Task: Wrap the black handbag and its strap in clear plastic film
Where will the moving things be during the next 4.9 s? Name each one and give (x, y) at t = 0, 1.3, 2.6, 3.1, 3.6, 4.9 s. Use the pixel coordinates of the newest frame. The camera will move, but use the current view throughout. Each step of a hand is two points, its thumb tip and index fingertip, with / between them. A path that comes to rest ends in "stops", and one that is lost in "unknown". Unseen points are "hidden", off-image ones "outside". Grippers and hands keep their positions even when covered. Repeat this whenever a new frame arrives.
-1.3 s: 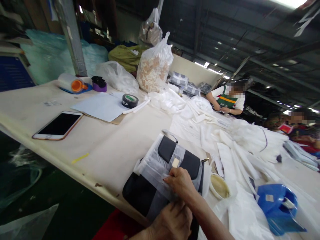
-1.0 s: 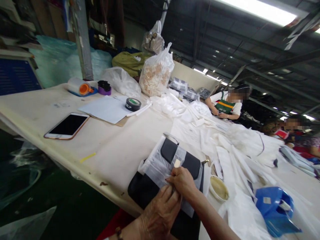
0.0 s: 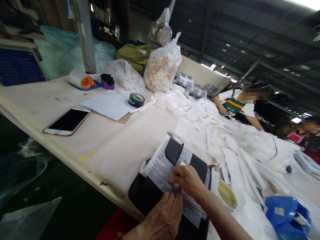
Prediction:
black handbag with strap: (171, 187) (171, 183) hidden hidden (172, 178) (174, 174)
right hand: (171, 180)/(175, 183) (259, 187)/(254, 188) outside outside (194, 188)/(193, 195) (176, 182)/(173, 177)

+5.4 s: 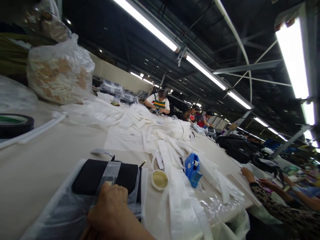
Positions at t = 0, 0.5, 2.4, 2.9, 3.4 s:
black handbag with strap: (98, 199) (93, 210) hidden hidden (98, 210)
right hand: (95, 214)/(100, 197) (95, 215)/(108, 196) (201, 181)/(197, 183) (196, 185)/(195, 188) (90, 224)/(95, 235)

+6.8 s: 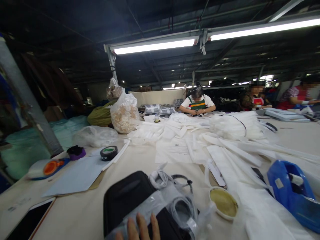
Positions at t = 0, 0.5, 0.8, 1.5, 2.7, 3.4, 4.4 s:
black handbag with strap: hidden (146, 221) (152, 224) (137, 214) (143, 215) (137, 217) (135, 207)

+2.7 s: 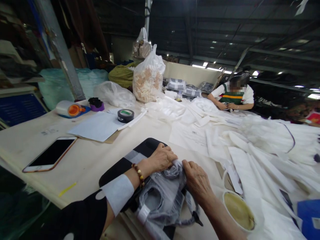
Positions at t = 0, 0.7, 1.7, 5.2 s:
black handbag with strap: (150, 183) (147, 186) (144, 174) hidden
left hand: (171, 163)/(172, 164) (167, 167)/(173, 156) (154, 211)/(163, 205) unknown
right hand: (191, 170)/(182, 169) (189, 190)/(185, 177) (170, 229)/(169, 205) unknown

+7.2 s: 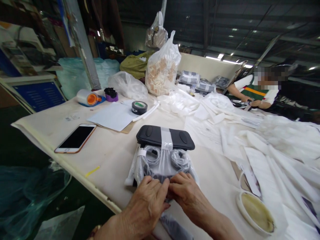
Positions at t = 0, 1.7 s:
right hand: (169, 192)/(169, 198) (257, 210)/(250, 205)

